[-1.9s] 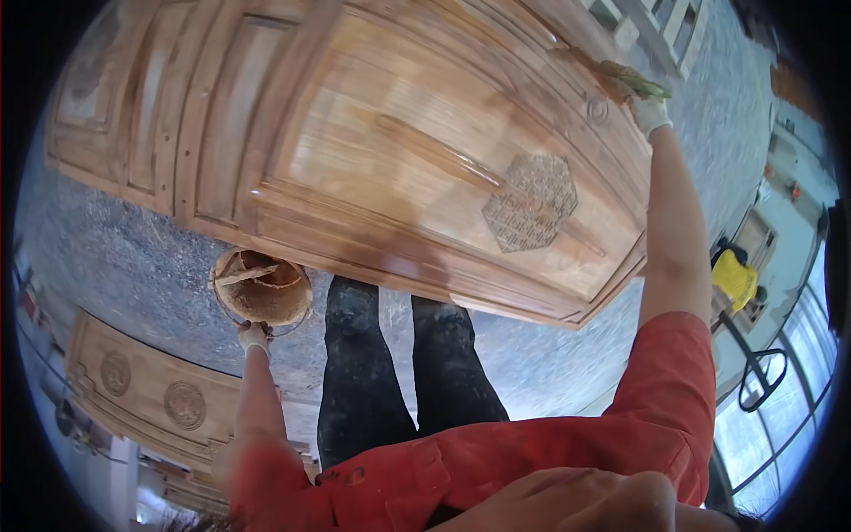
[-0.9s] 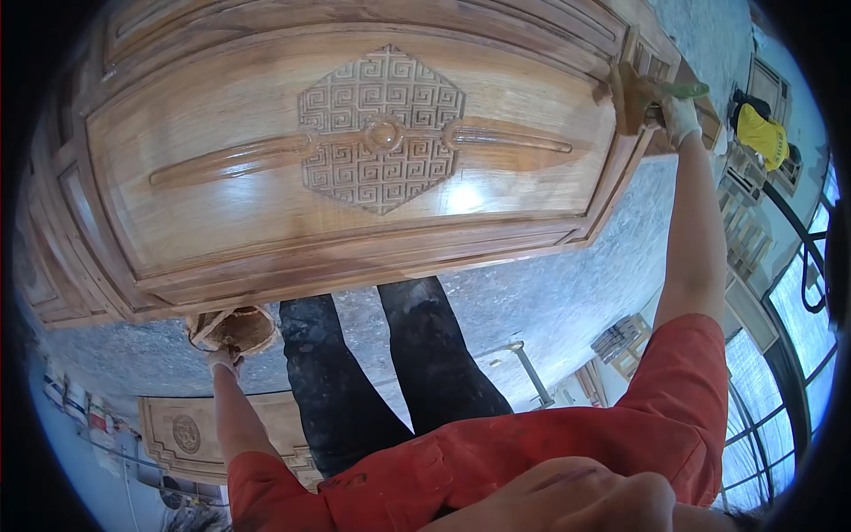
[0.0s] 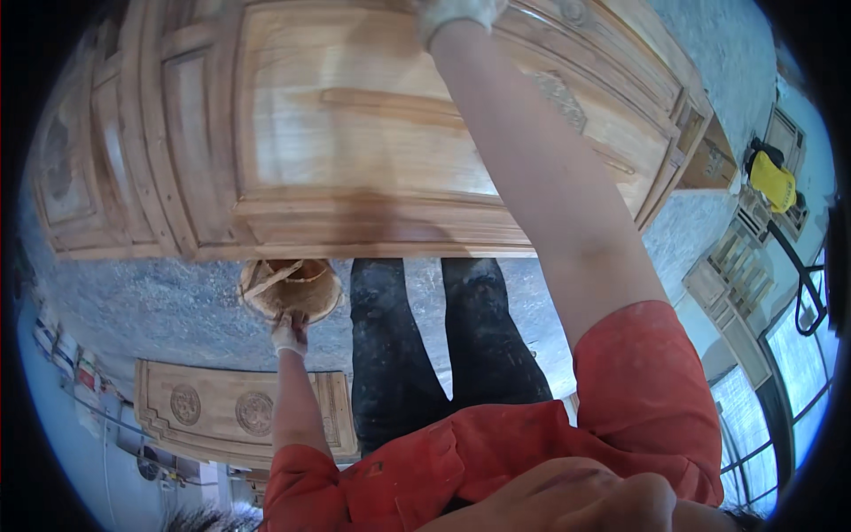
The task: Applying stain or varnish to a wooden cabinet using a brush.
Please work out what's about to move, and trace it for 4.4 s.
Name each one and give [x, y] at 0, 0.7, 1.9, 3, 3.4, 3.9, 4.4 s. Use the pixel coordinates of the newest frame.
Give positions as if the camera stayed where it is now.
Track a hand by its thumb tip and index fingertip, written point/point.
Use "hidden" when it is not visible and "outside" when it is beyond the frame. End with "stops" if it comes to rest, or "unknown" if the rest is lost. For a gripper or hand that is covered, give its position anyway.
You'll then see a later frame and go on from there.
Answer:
stain-coated bucket with stick: [289, 287] [306, 368] [262, 441] [95, 410] [63, 395] hidden hidden
left hand: [286, 309]/[286, 307] [300, 402]/[305, 405] [269, 445]/[272, 443] [112, 416]/[108, 418] [62, 392]/[59, 393] unknown
right hand: outside [585, 291]/[592, 280] [204, 359]/[211, 361] unknown

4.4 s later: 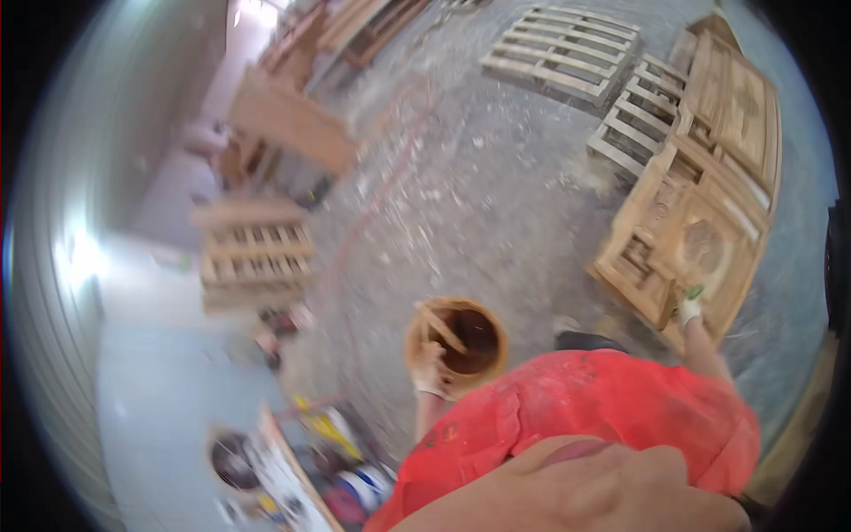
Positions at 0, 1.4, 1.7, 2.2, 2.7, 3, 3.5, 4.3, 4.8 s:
stain-coated bucket with stick: [457, 342] [564, 49] [591, 57] [614, 89] [612, 117] [610, 119] stops
wide green-handled paintbrush: [682, 294] [576, 76] [603, 96] [600, 124] [591, 231] [615, 196] [641, 146] [561, 279] [592, 207]
left hand: [438, 362]/[433, 354] [552, 43]/[556, 47] [584, 47]/[588, 51] [610, 72]/[608, 73] [606, 94]/[604, 94] [600, 99]/[599, 101] stops
right hand: [670, 272]/[665, 275] [568, 80]/[571, 84] [597, 92]/[599, 95] [599, 128]/[604, 130] [598, 231]/[595, 239] [618, 195]/[618, 203] [640, 145]/[646, 152] [554, 282]/[559, 286] [586, 209]/[590, 209]

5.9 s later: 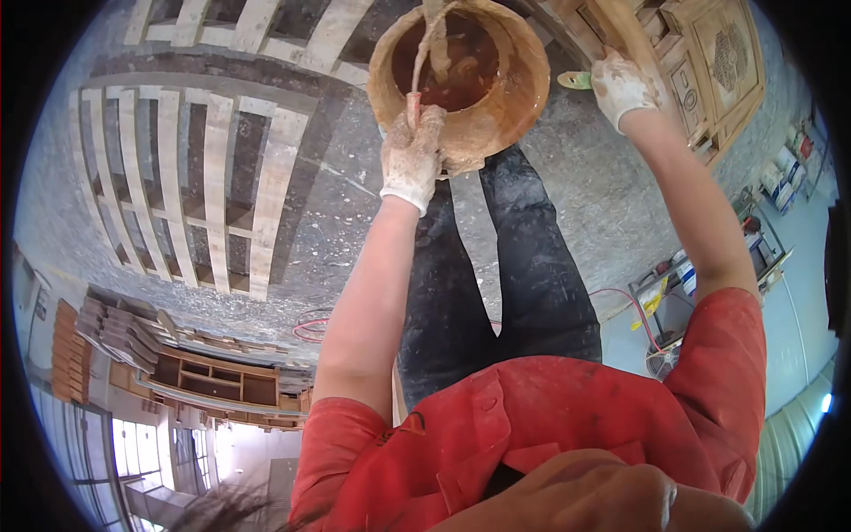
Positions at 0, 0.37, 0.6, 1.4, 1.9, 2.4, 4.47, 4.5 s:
stain-coated bucket with stick: [459, 80] [482, 72] [490, 74] [489, 77] [487, 76] [484, 77] [469, 75] [465, 74]
wide green-handled paintbrush: [585, 80] [652, 154] [688, 148] [687, 90] [714, 127] [677, 110] [692, 169] [689, 162]
left hand: [435, 113]/[431, 108] [442, 104]/[444, 106] [441, 101]/[447, 105] [438, 99]/[437, 100] [435, 98]/[433, 105] [436, 95]/[433, 104] [413, 101]/[414, 102] [410, 102]/[411, 103]
right hand: [602, 73]/[605, 72] [657, 168]/[653, 159] [689, 158]/[690, 138] [686, 95]/[688, 86] [709, 125]/[709, 118] [681, 107]/[681, 98] [686, 167]/[689, 158] [684, 167]/[685, 158]

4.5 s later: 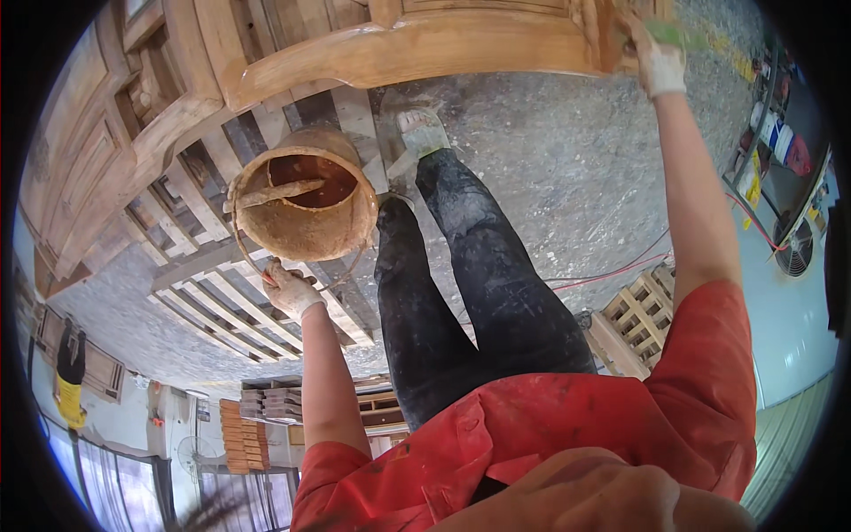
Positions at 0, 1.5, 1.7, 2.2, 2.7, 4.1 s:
stain-coated bucket with stick: [303, 198] [304, 197] [300, 205] [309, 197] [315, 189] [277, 247]
wide green-handled paintbrush: [630, 32] [368, 78] [432, 95] [615, 91] hidden [351, 87]
left hand: [275, 265]/[281, 259] [277, 253]/[288, 252] [280, 253]/[289, 252] [278, 253]/[283, 254] [269, 253]/[272, 257] [267, 293]/[272, 294]
right hand: [629, 45]/[620, 31] [378, 81]/[372, 61] [421, 113]/[415, 85] [646, 107]/[636, 100] [614, 104]/[606, 95] [383, 84]/[373, 75]

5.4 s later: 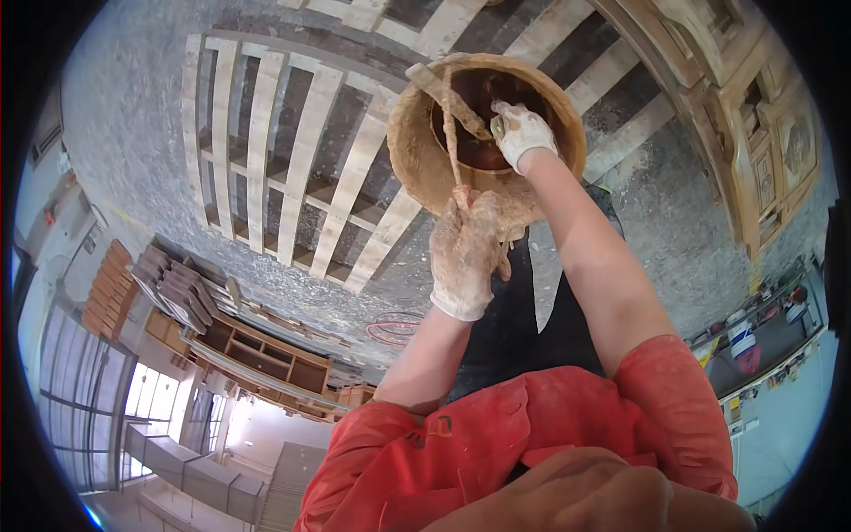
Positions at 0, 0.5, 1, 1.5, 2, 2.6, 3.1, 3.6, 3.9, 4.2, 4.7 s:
stain-coated bucket with stick: [485, 137] [323, 127] [215, 40] outside outside outside hidden hidden hidden hidden hidden
wide green-handled paintbrush: [500, 122] [439, 78] [366, 8] outside outside outside hidden hidden hidden hidden hidden
left hand: [493, 220]/[494, 201] [306, 173]/[318, 153] [150, 100]/[164, 80] outside outside outside unknown
right hand: [496, 125]/[500, 118] [447, 101]/[446, 87] [365, 12]/[360, 4] outside outside outside unknown

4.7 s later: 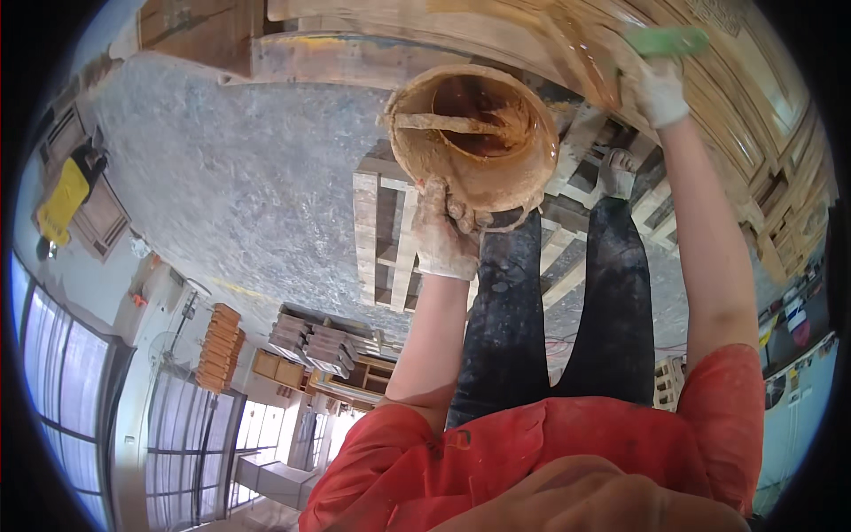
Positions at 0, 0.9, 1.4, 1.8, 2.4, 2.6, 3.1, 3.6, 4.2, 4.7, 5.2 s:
stain-coated bucket with stick: [472, 137] [370, 179] [361, 182] [368, 170] [470, 147] [523, 160] [593, 176] [587, 176] [435, 148] [340, 157] [340, 155]
wide green-handled paintbrush: [614, 53] outside [438, 47] [419, 113] [564, 149] [600, 154] [749, 233] [726, 206] [507, 67] [674, 128] [462, 26]
left hand: [436, 182]/[439, 184] [373, 220]/[377, 223] [367, 216]/[372, 213] [390, 223]/[395, 221] [439, 204]/[437, 198] [471, 211]/[474, 208] [529, 222]/[545, 232] [522, 210]/[542, 219] [371, 209]/[382, 210] [307, 190]/[313, 189] [318, 176]/[324, 176]
right hand: [616, 68]/[606, 38] outside [448, 33]/[430, 30] [424, 133]/[429, 123] [549, 167]/[544, 147] [615, 173]/[614, 151] [748, 236]/[749, 230] [726, 203]/[730, 193] [515, 66]/[517, 57] [656, 116]/[666, 114] [456, 19]/[459, 11]

